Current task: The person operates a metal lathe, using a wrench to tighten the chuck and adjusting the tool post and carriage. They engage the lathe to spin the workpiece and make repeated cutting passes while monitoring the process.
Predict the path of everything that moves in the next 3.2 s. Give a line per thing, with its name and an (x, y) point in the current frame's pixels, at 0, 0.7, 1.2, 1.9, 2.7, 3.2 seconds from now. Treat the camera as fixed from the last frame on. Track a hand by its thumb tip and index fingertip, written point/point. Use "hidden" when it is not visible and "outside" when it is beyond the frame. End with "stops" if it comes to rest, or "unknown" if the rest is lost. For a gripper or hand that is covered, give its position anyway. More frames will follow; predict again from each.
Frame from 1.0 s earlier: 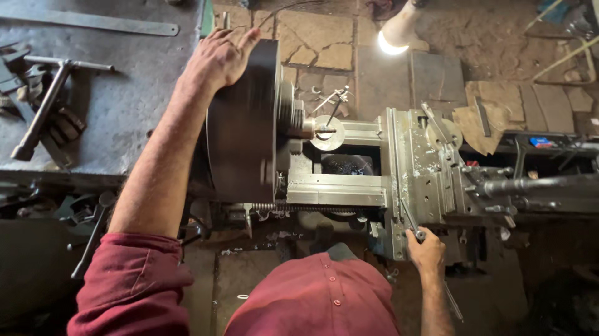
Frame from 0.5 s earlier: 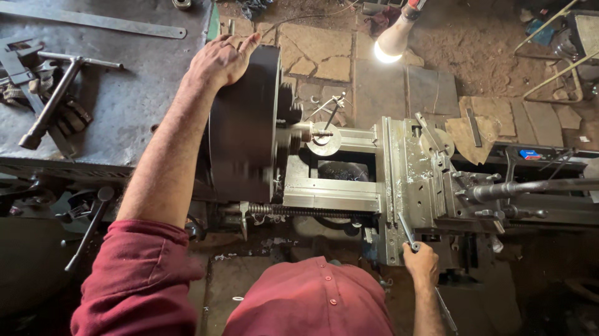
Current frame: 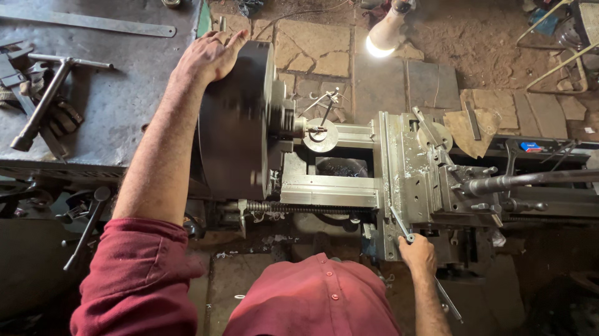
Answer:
large dark lathe chuck: (239, 121) (243, 119) (237, 117) (247, 123) (236, 126) (230, 161)
long-handled steel chuck wrench: (416, 248) (414, 251) (411, 247) (412, 246) (274, 96) (247, 73)
left hand: (244, 31)/(223, 32) (251, 23)/(231, 34) (215, 147)/(209, 153) (228, 32)/(204, 16) (215, 150)/(207, 150) (246, 99)/(223, 41)
right hand: (400, 237)/(407, 238) (400, 238)/(406, 239) (396, 240)/(404, 241) (397, 239)/(404, 239) (265, 103)/(272, 96) (236, 103)/(223, 65)

